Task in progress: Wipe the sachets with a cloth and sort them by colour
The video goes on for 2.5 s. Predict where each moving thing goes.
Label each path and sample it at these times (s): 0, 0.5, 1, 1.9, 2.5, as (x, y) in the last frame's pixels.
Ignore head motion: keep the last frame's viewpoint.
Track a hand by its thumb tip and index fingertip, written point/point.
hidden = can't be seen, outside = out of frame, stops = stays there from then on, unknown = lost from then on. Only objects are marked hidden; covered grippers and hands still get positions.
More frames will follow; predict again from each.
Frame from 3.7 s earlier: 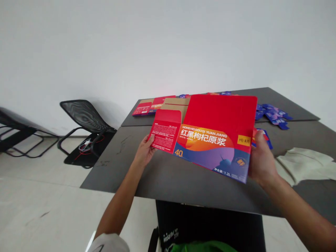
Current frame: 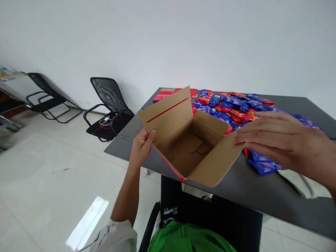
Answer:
red printed cardboard box: (189, 143) (155, 127) (158, 124) (152, 106) (158, 102)
left hand: (156, 131)/(158, 127) (125, 148)/(126, 129) (150, 150)/(141, 137) (144, 121)/(143, 114) (149, 117)/(147, 111)
right hand: (248, 146)/(233, 143) (179, 117)/(172, 114) (182, 135)/(191, 114) (172, 127)/(172, 117) (175, 123)/(177, 113)

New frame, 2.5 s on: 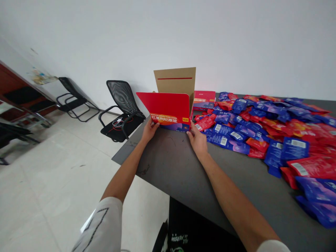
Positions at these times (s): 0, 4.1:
left hand: (160, 123)/(158, 116) (187, 141)/(187, 145)

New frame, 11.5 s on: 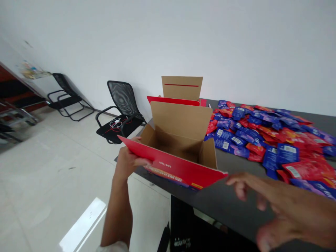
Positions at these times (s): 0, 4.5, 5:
red printed cardboard box: (176, 150) (172, 128) (172, 128)

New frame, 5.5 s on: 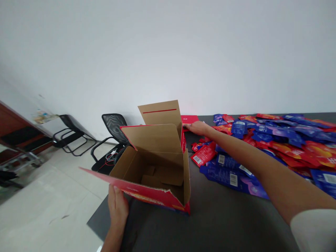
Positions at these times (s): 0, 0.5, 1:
red printed cardboard box: (189, 121) (204, 76) (290, 98)
right hand: (188, 132)/(188, 127) (226, 94)/(222, 94) outside

